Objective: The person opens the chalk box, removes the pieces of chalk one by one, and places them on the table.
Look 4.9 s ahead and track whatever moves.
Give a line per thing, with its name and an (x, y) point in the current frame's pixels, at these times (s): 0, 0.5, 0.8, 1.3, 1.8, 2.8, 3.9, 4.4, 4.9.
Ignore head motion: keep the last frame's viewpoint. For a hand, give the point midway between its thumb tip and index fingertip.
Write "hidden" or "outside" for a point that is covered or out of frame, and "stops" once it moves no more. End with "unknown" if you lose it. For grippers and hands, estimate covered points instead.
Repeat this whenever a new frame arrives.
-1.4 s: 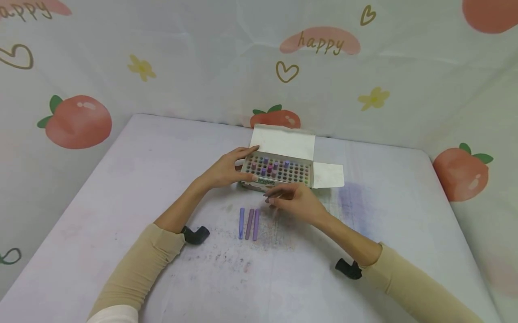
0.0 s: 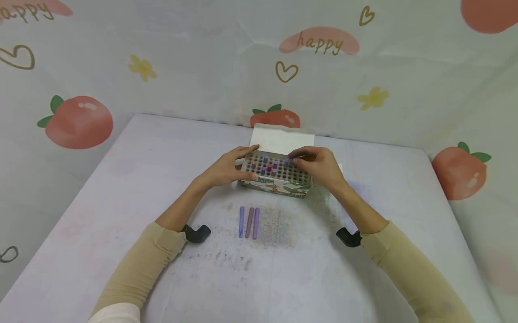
periwinkle blue chalk stick: (287, 163) (287, 163) (287, 163) (287, 162) (287, 159) (287, 164) (272, 200) (266, 218) (262, 225)
right hand: (290, 159) (287, 161) (285, 165) (283, 165) (283, 160) (288, 155) (270, 190) (264, 204) (261, 213)

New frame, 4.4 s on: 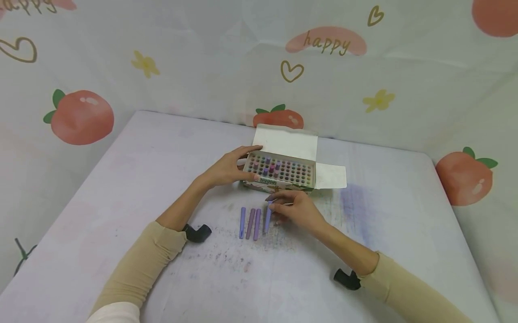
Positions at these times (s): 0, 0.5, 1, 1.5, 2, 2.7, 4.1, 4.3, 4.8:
right hand: (266, 205) (263, 214) (263, 213) (265, 212) (269, 203) (274, 182) (276, 175) stops

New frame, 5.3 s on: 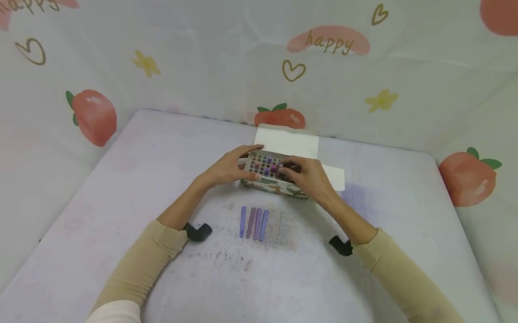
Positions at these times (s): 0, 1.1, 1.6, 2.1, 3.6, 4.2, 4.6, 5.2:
dusty pink chalk stick: (280, 171) (281, 177) (279, 188) (278, 205) (272, 226) stops
right hand: (277, 169) (283, 163) (279, 177) (278, 192) (274, 215) (274, 213) (273, 208) (277, 191)

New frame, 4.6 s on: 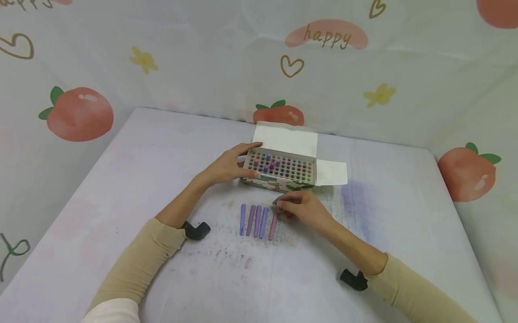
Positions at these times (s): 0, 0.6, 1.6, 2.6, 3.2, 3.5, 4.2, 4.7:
violet chalk stick: hidden (278, 161) (278, 161) (278, 162) (279, 162) (280, 160) (284, 158) (290, 162)
right hand: (274, 205) (278, 187) (285, 154) (275, 162) (275, 165) (277, 160) (283, 152) (290, 152)

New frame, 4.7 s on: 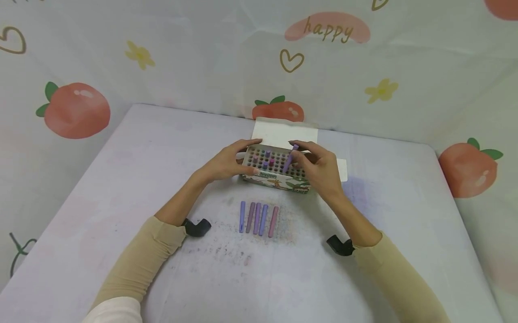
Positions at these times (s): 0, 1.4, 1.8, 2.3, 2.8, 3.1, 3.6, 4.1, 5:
violet chalk stick: (290, 159) (286, 208) (284, 219) (281, 223) stops
right hand: (290, 149) (284, 196) (283, 205) (281, 211) (282, 210) (282, 208) (281, 190) (284, 170) (272, 161)

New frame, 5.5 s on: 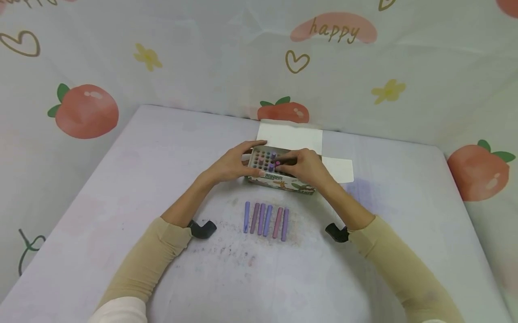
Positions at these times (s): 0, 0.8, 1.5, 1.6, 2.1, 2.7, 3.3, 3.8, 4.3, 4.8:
magenta chalk stick: (278, 164) (279, 159) (288, 157) (289, 158) (287, 174) (282, 196) (275, 211) (273, 216) (270, 221) (270, 222)
right hand: (274, 165) (276, 160) (289, 147) (290, 148) (286, 163) (281, 186) (277, 198) (274, 203) (271, 209) (274, 204)

